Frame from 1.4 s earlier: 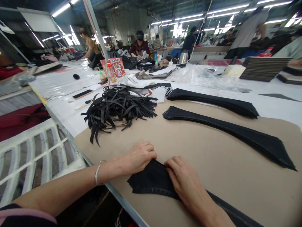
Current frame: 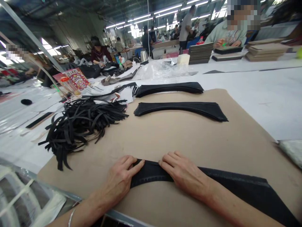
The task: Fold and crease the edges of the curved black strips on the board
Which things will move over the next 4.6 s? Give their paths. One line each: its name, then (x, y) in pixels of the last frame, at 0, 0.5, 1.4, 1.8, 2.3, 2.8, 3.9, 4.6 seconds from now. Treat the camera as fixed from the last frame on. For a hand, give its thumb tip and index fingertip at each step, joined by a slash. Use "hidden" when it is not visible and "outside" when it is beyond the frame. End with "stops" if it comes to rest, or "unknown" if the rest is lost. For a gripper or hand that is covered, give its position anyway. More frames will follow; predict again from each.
curved black strip: (177, 173) (170, 172) (178, 173) (179, 173) (175, 173) (188, 176) (205, 179) (208, 180)
left hand: (133, 169)/(145, 162) (140, 169)/(151, 163) (155, 172)/(167, 165) (159, 172)/(171, 167) (134, 170)/(147, 163) (170, 177)/(187, 169) (179, 176)/(198, 171) (182, 174)/(200, 171)
right hand: (165, 166)/(163, 170) (168, 171)/(162, 170) (187, 170)/(186, 172) (192, 176)/(187, 173) (194, 174)/(187, 173) (192, 175)/(188, 174) (226, 181)/(215, 174) (237, 184)/(224, 176)

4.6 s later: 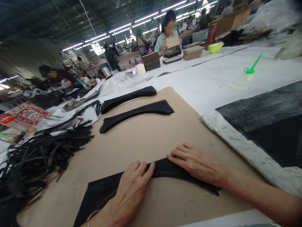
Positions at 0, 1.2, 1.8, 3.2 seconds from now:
left hand: (140, 173)/(154, 163) (160, 170)/(170, 160) (163, 168)/(174, 156) (167, 165)/(181, 154)
right hand: (176, 162)/(169, 159) (176, 162)/(171, 159) (193, 153)/(187, 154) (205, 155)/(190, 150)

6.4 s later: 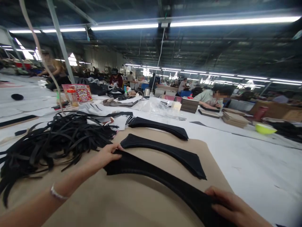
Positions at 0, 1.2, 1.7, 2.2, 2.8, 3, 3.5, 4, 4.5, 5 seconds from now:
curved black strip: (153, 173) (156, 147) (156, 147) (159, 142) (161, 122) (159, 124) (157, 124) (163, 126) stops
stack of curved black strips: (163, 148) (163, 148) (158, 148) (159, 142) (161, 124) (159, 126) (157, 126) (162, 129) stops
left hand: (124, 157)/(122, 154) (135, 140)/(137, 135) (131, 141)/(132, 138) (134, 131)/(133, 132) (141, 112)/(140, 112) (140, 116)/(139, 115) (140, 117)/(139, 113) (181, 163)/(182, 163) outside unknown

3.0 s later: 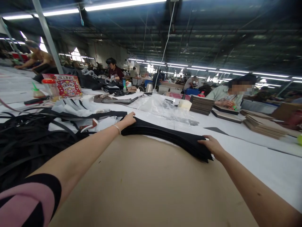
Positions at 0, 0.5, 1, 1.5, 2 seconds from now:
curved black strip: (163, 129) (160, 130) (171, 143) stops
stack of curved black strips: (163, 132) (160, 133) (168, 146) stops
left hand: (137, 118)/(135, 116) (134, 120)/(134, 115) outside unknown
right hand: (199, 136)/(201, 137) (207, 148)/(209, 145) unknown

